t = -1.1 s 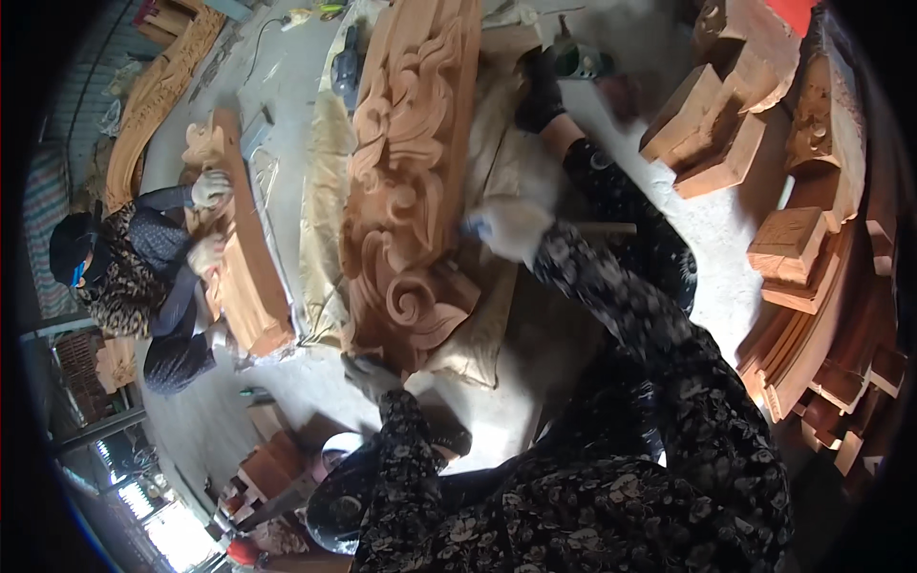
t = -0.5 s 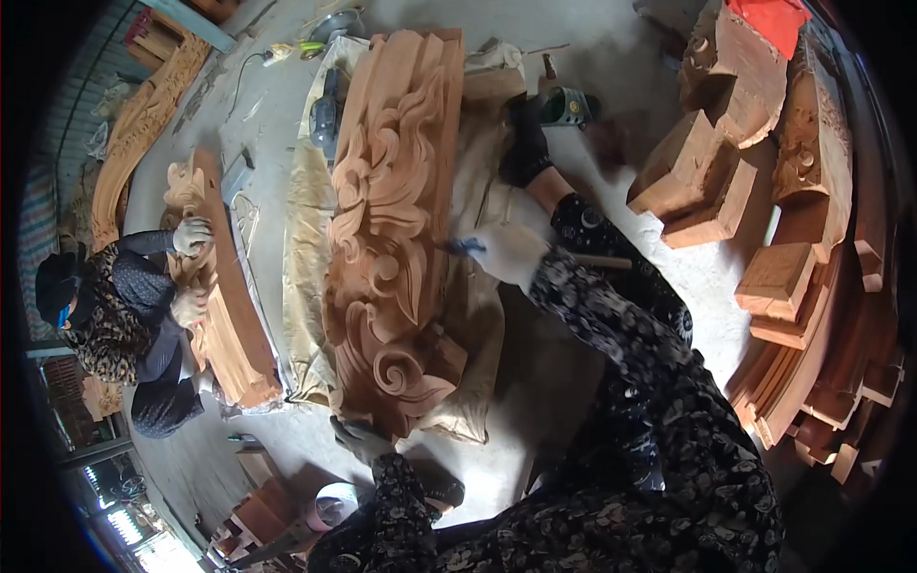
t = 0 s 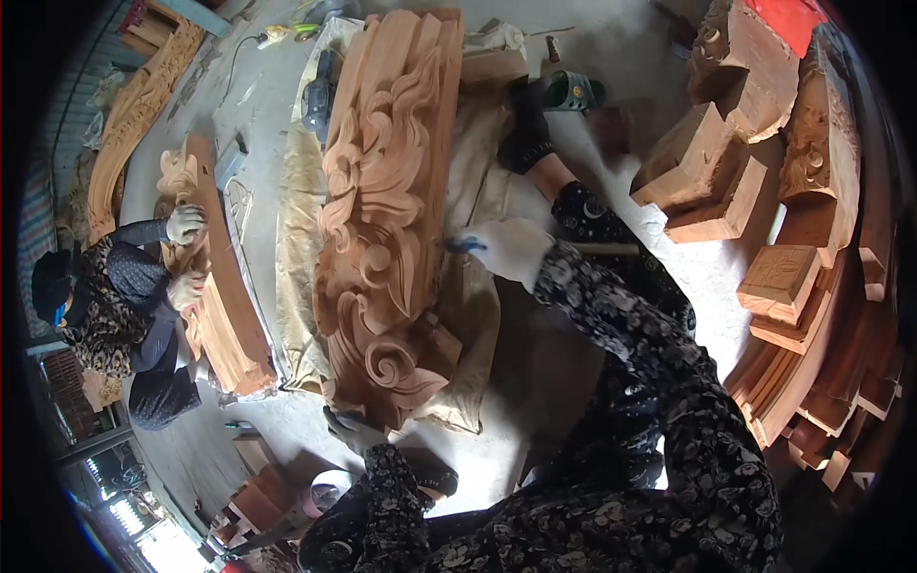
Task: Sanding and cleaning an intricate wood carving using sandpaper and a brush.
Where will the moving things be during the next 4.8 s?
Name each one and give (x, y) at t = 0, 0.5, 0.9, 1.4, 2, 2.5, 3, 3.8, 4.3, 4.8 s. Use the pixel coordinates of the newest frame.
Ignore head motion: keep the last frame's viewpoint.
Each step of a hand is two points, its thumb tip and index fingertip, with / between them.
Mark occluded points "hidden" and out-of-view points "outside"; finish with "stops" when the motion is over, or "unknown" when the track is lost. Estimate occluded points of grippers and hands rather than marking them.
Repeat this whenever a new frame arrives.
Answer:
small blue-handled brush: (461, 245) (478, 188) (457, 78) (454, 49) (458, 17) (452, 23) (484, 160) (439, 380) (385, 305) (370, 307)
left hand: (345, 424)/(332, 418) (335, 392)/(323, 386) (332, 355)/(322, 348) unknown
right hand: (477, 227)/(468, 217) (475, 187)/(464, 175) (464, 148)/(459, 133) (480, 72)/(479, 53) (443, 91)/(436, 69) (429, 37)/(422, 25) (479, 26)/(467, 11) (386, 375)/(368, 360) (438, 393)/(425, 376) (384, 312)/(377, 299)

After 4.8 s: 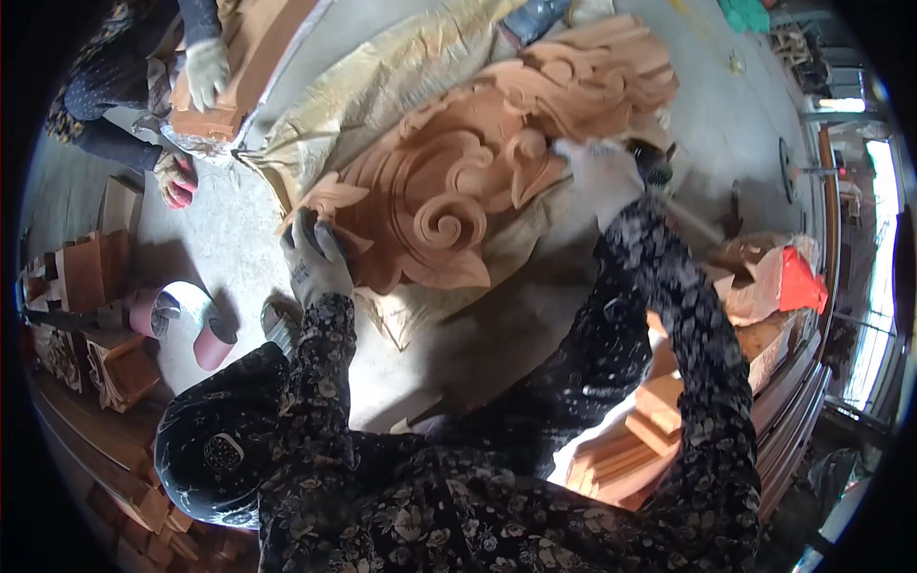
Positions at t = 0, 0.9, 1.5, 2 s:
small blue-handled brush: (565, 150) (552, 202) (593, 321) (602, 281)
reddish-brown sandpaper piece: hidden hidden (475, 159) (483, 125)
left hand: (319, 233)/(308, 222) (301, 237)/(279, 216) (378, 255)/(346, 221) (539, 173)/(540, 157)
right hand: (586, 168)/(578, 153) (577, 210)/(569, 193) (582, 271)/(569, 255) (595, 257)/(614, 225)

